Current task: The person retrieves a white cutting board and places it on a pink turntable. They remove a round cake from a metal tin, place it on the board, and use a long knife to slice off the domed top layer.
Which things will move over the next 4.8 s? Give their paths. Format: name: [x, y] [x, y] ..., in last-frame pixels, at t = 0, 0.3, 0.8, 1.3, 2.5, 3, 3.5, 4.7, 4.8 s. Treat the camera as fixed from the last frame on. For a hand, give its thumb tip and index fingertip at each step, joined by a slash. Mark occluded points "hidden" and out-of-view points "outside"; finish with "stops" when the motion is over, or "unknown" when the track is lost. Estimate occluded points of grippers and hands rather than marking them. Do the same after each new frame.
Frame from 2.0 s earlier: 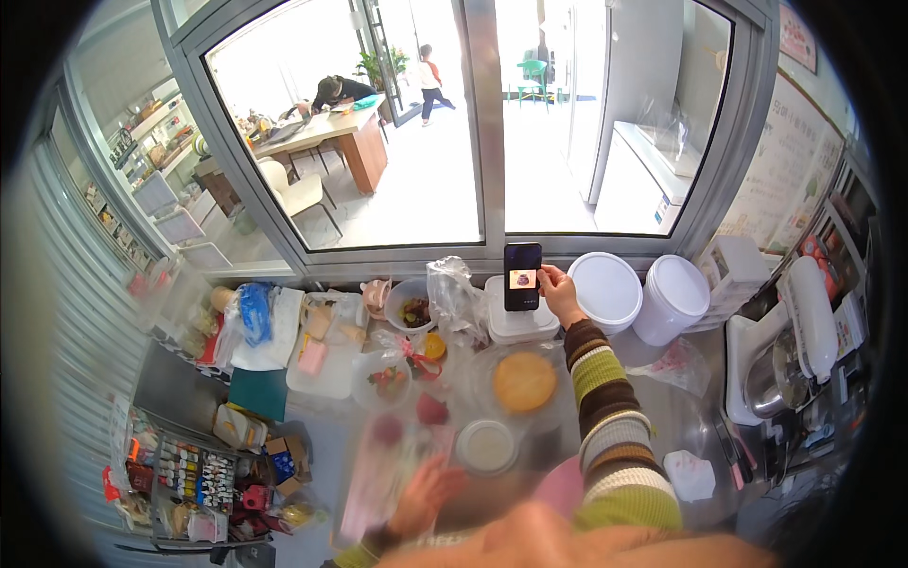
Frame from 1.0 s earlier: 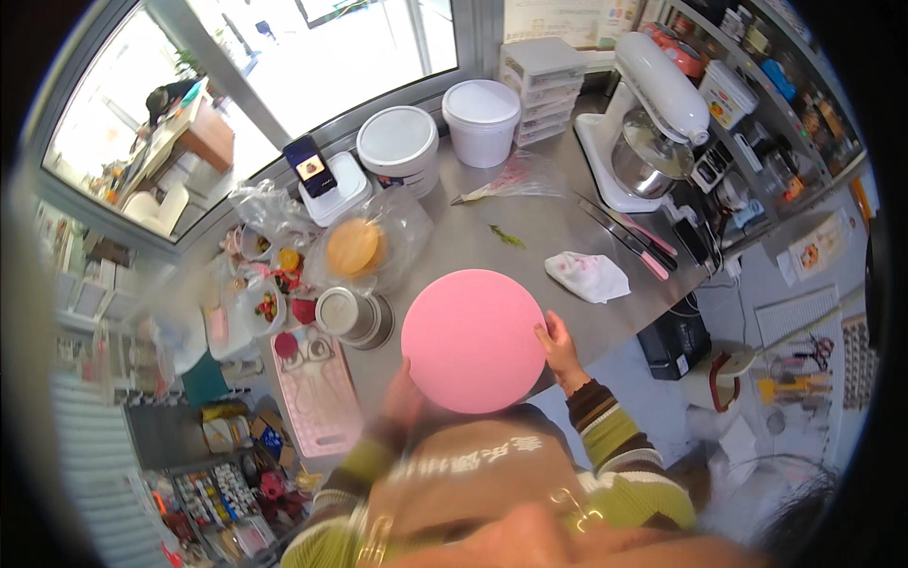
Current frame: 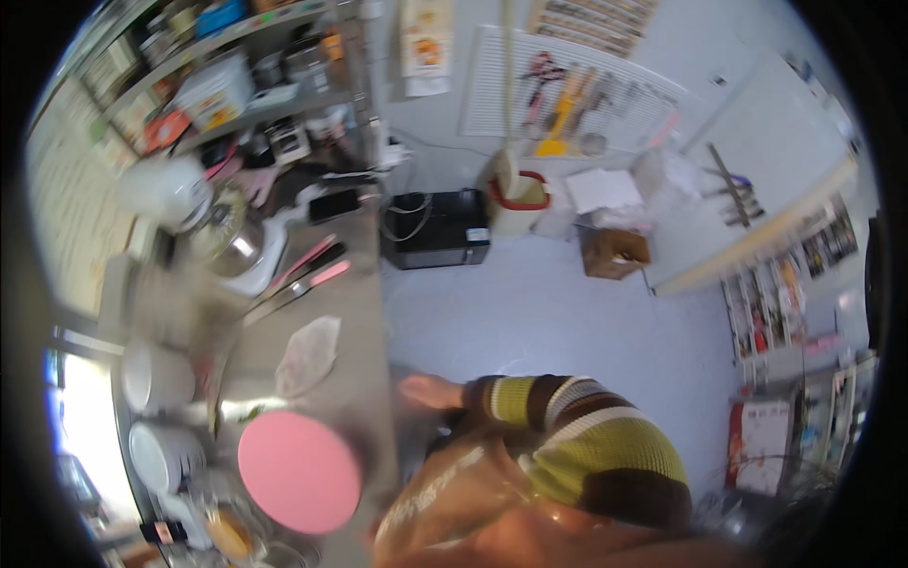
white square board: [603, 190] [603, 190] [603, 190] [603, 190] [624, 195] [700, 158] [727, 148] [718, 146] [718, 148]
left hand: [315, 486]/[331, 476] [363, 404]/[375, 414] [508, 256]/[501, 272] [597, 213]/[592, 215] [607, 218]/[605, 222] [674, 181]/[670, 176] [703, 160]/[703, 155] [702, 145]/[699, 146] [703, 143]/[702, 147]
right hand: [401, 390]/[399, 389] [535, 371]/[536, 380] [609, 295]/[600, 303] [653, 252]/[648, 256] [637, 214]/[632, 218] [711, 190]/[704, 188] [740, 187]/[734, 182] [736, 172]/[732, 171] [739, 170]/[735, 170]

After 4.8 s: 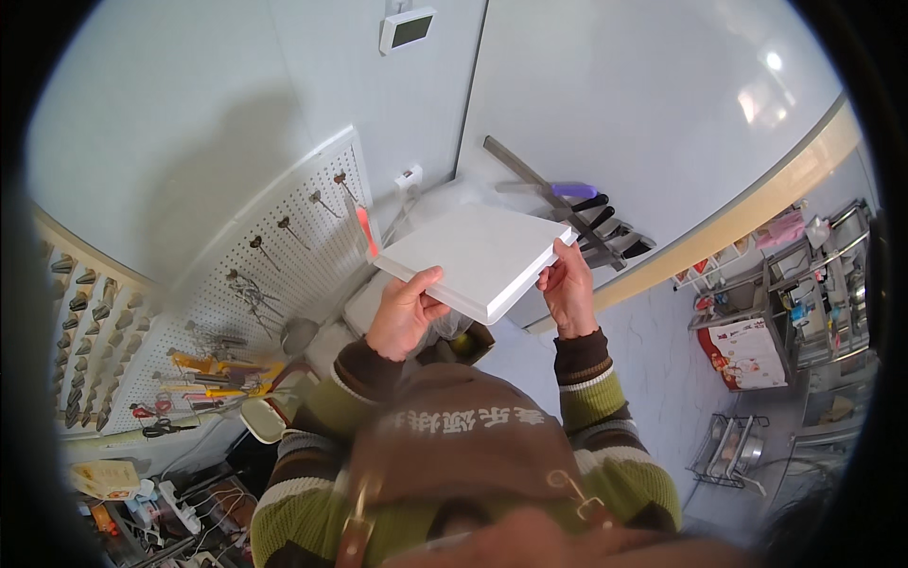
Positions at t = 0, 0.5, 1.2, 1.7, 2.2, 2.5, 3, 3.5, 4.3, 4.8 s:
white square board: [474, 258] [479, 275] [412, 324] [437, 441] [432, 485] [407, 492] outside outside outside outside
left hand: [431, 272]/[440, 260] [415, 291]/[433, 289] [378, 357]/[388, 352] [428, 482]/[424, 468] [445, 512]/[434, 513] [415, 511]/[404, 512] outside outside outside outside
right hand: [562, 239]/[553, 228] [545, 250]/[548, 233] [525, 300]/[528, 282] [556, 410]/[554, 403] [476, 403]/[461, 390] [408, 461]/[375, 437] outside outside outside outside

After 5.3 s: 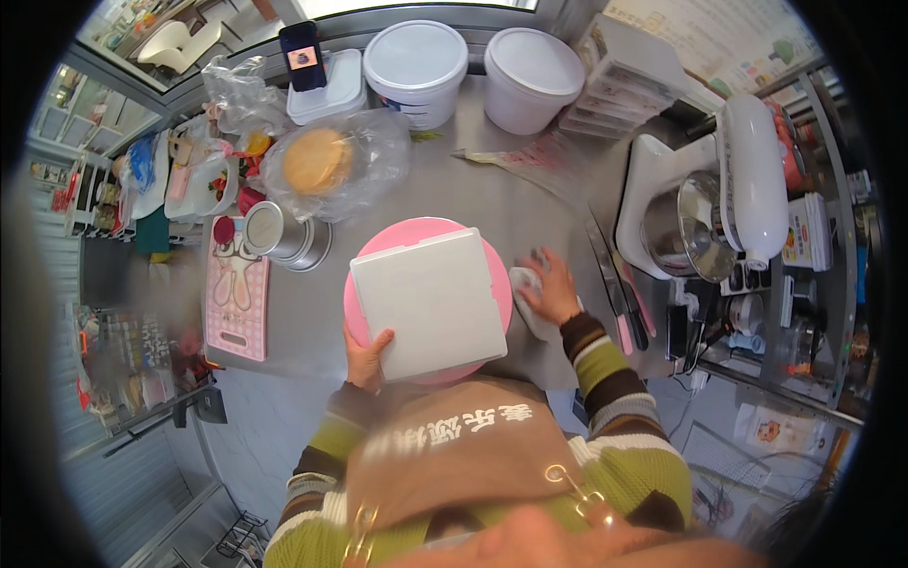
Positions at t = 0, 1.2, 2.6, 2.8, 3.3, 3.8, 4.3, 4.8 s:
white square board: [428, 304] [489, 298] stops
white cloth with pink stains: [531, 301] [608, 356] stops
left hand: [391, 330]/[359, 307] [453, 361]/[421, 298] [442, 344]/[419, 304] [444, 345]/[424, 303] stops
right hand: [523, 289]/[526, 260] [517, 367]/[553, 303] [516, 362]/[547, 298] stops

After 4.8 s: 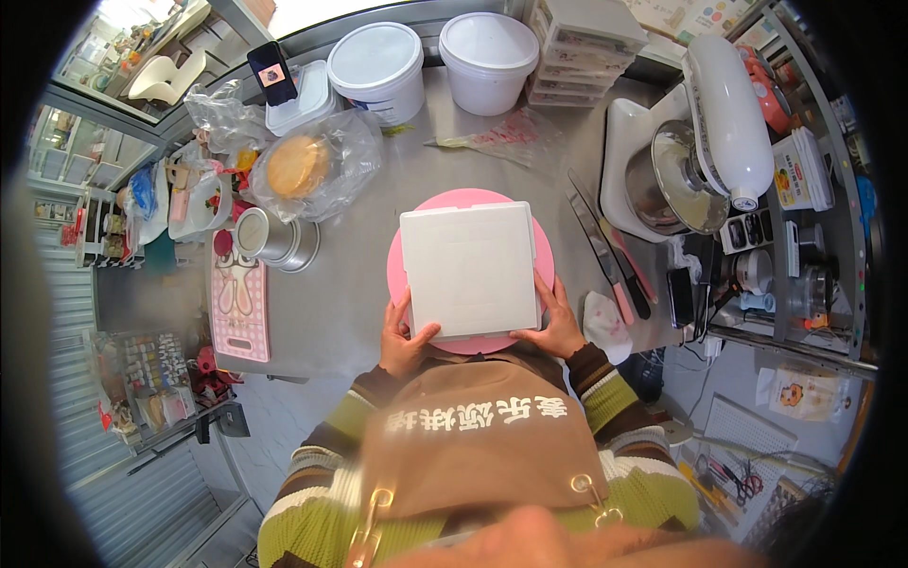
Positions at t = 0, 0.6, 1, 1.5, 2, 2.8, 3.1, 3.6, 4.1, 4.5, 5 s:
right hand: [512, 337]/[535, 270] [519, 325]/[542, 265] [423, 328]/[410, 279] [529, 203]/[526, 202] [576, 220]/[568, 229] [541, 228]/[541, 223] [530, 206]/[532, 211] [436, 289]/[425, 252] [519, 319]/[539, 276] [503, 333]/[533, 283] [505, 333]/[534, 283]

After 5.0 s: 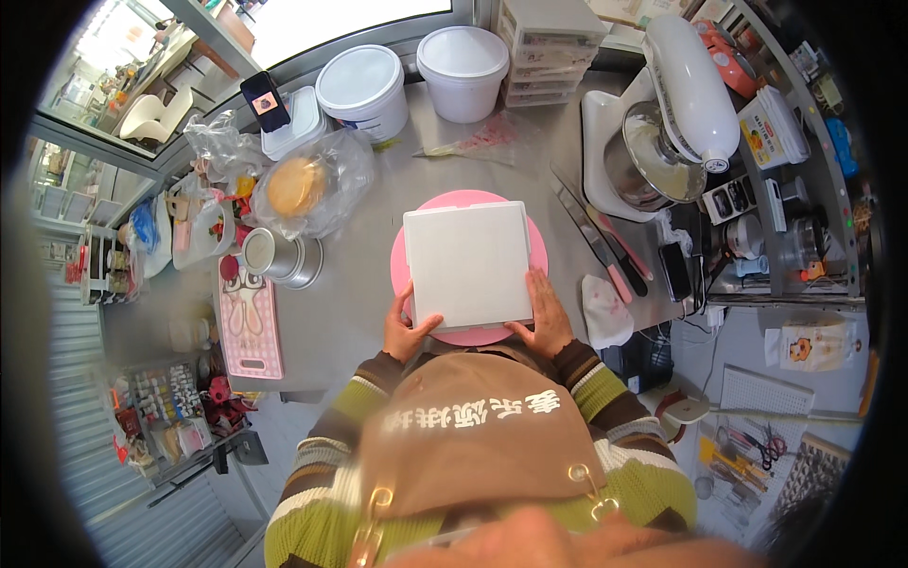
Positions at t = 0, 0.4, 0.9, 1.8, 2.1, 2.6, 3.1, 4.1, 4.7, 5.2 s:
white cloth with pink stains: [606, 311] [606, 311] [606, 311] [569, 300] [563, 293] [574, 315] stops
small metal tin: [267, 251] [267, 251] [267, 251] [267, 251] [267, 251] [267, 251] [267, 248] [253, 314] [286, 251] [286, 251]
large round metal cake tin: [299, 261] [299, 261] [299, 261] [299, 261] [299, 261] [299, 261] [299, 261] [310, 276] [327, 338] [339, 338]
left hand: [438, 317]/[415, 281] [440, 317]/[416, 283] [431, 314]/[408, 283] [407, 309]/[385, 278] [407, 312]/[383, 281] [432, 311]/[396, 282] [282, 244]/[227, 244] [272, 329]/[232, 298] [304, 295]/[277, 266] [338, 345]/[325, 325]
right hand: [509, 324]/[530, 272] [515, 325]/[532, 266] [577, 334]/[621, 315] [561, 310]/[563, 306] [552, 309]/[556, 292] [578, 358]/[587, 333] [579, 324]/[581, 301] [328, 297]/[326, 294] [353, 348]/[342, 337] [355, 356]/[345, 343]

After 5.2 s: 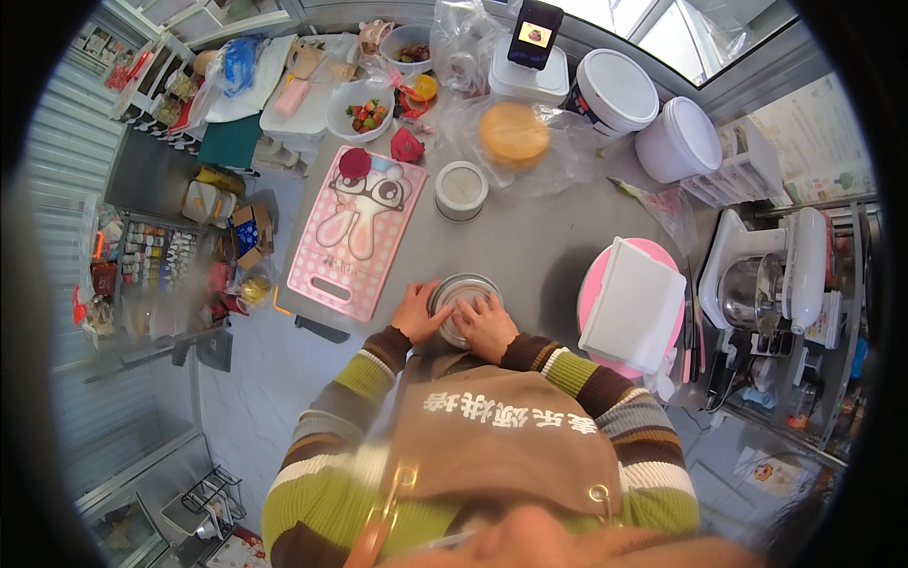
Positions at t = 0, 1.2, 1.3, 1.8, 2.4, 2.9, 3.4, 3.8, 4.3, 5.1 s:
large round metal cake tin: [467, 308] [466, 290] [466, 294] [461, 291] [463, 292] [466, 291] [475, 312] [485, 314] [504, 309] [526, 293]
left hand: [449, 311]/[436, 282] [451, 335]/[443, 285] [455, 341]/[440, 280] [462, 329]/[457, 270] [451, 330]/[441, 322] [440, 328]/[445, 323] [443, 287]/[448, 289] [470, 309]/[458, 291] [492, 305]/[480, 283] [493, 267]/[492, 263]
right hand: [468, 332]/[459, 313] [508, 307]/[509, 283] [491, 319]/[505, 279] [459, 326]/[471, 271] [471, 327]/[478, 318] [496, 293]/[503, 295] [488, 326]/[480, 313] [481, 329]/[473, 316] [496, 326]/[495, 319] [528, 321]/[522, 312]

